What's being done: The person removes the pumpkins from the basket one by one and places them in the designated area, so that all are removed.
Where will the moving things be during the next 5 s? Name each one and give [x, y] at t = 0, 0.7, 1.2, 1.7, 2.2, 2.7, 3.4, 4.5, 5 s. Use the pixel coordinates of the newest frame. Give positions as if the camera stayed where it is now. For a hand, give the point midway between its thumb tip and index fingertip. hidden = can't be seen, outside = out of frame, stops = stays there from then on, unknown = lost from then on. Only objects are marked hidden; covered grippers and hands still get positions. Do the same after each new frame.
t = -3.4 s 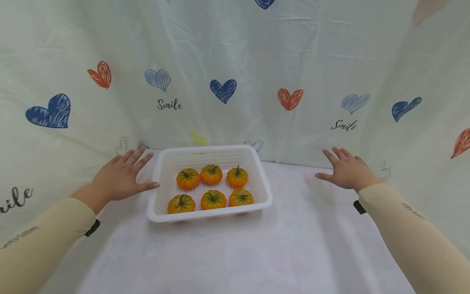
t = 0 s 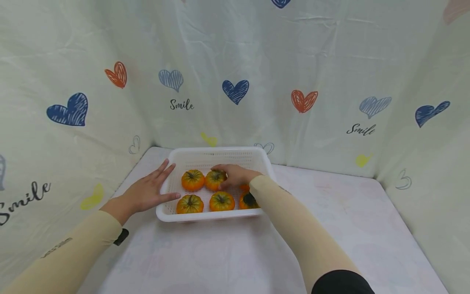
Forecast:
small orange pumpkin: [215, 180] [220, 172] [227, 167] [260, 153] [295, 164] [294, 179] stops
right hand: [211, 180] [216, 172] [224, 166] [258, 152] [292, 161] [292, 176] [293, 177] [295, 179] [306, 179]

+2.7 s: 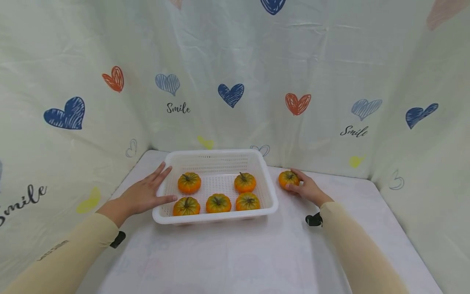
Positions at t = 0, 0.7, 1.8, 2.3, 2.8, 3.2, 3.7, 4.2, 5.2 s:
small orange pumpkin: [245, 183] [245, 183] [245, 183] [245, 183] [245, 183] [245, 183] [245, 183] [229, 182] [229, 181]
right hand: [287, 178] [289, 178] [291, 180] [301, 181] [287, 152] [245, 155] [233, 172] [227, 176] [226, 180]

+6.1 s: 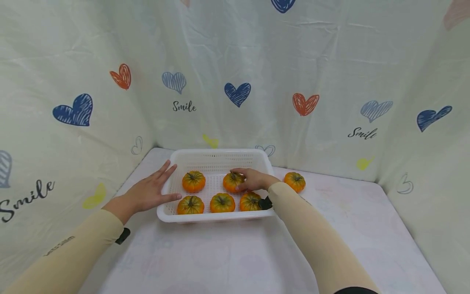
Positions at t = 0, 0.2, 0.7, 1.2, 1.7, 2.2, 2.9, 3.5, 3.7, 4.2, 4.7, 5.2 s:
small orange pumpkin: [234, 182] [234, 182] [234, 180] [235, 174] [245, 167] [262, 160] [282, 159] [311, 163] [317, 168] [321, 182] [317, 186] [316, 185]
right hand: [230, 182] [230, 181] [230, 179] [232, 173] [242, 166] [260, 159] [282, 157] [311, 162] [317, 166] [321, 180] [318, 184] [318, 184]

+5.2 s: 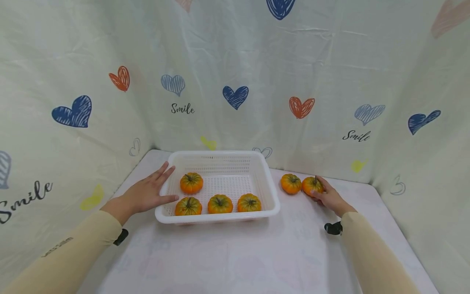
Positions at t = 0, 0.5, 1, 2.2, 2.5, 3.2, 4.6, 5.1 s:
right hand: [314, 185] [313, 185] [315, 184] [326, 178] [311, 157] [240, 153] [204, 167] [196, 176]

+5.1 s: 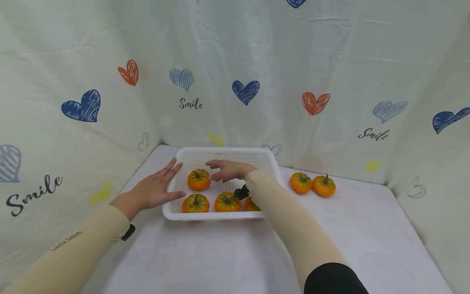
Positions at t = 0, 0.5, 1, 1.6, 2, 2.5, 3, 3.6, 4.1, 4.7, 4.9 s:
small orange pumpkin: [199, 180] [197, 182] [197, 183] [196, 185] [197, 185] [200, 181] [216, 170] [241, 166] [263, 164] [289, 160] [297, 163]
right hand: [204, 173] [198, 179] [195, 181] [194, 184] [193, 186] [195, 182] [211, 171] [239, 166] [261, 163] [289, 161] [296, 163]

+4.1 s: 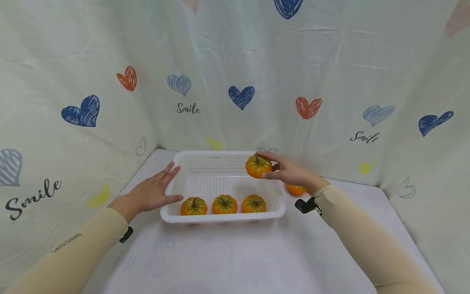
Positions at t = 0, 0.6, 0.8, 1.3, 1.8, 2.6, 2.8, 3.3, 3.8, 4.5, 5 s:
small orange pumpkin: [258, 166] [284, 162] [291, 165] [313, 175] [334, 180] [345, 191] [343, 193] stops
right hand: [257, 165] [284, 163] [291, 165] [313, 174] [336, 178] [347, 189] stops

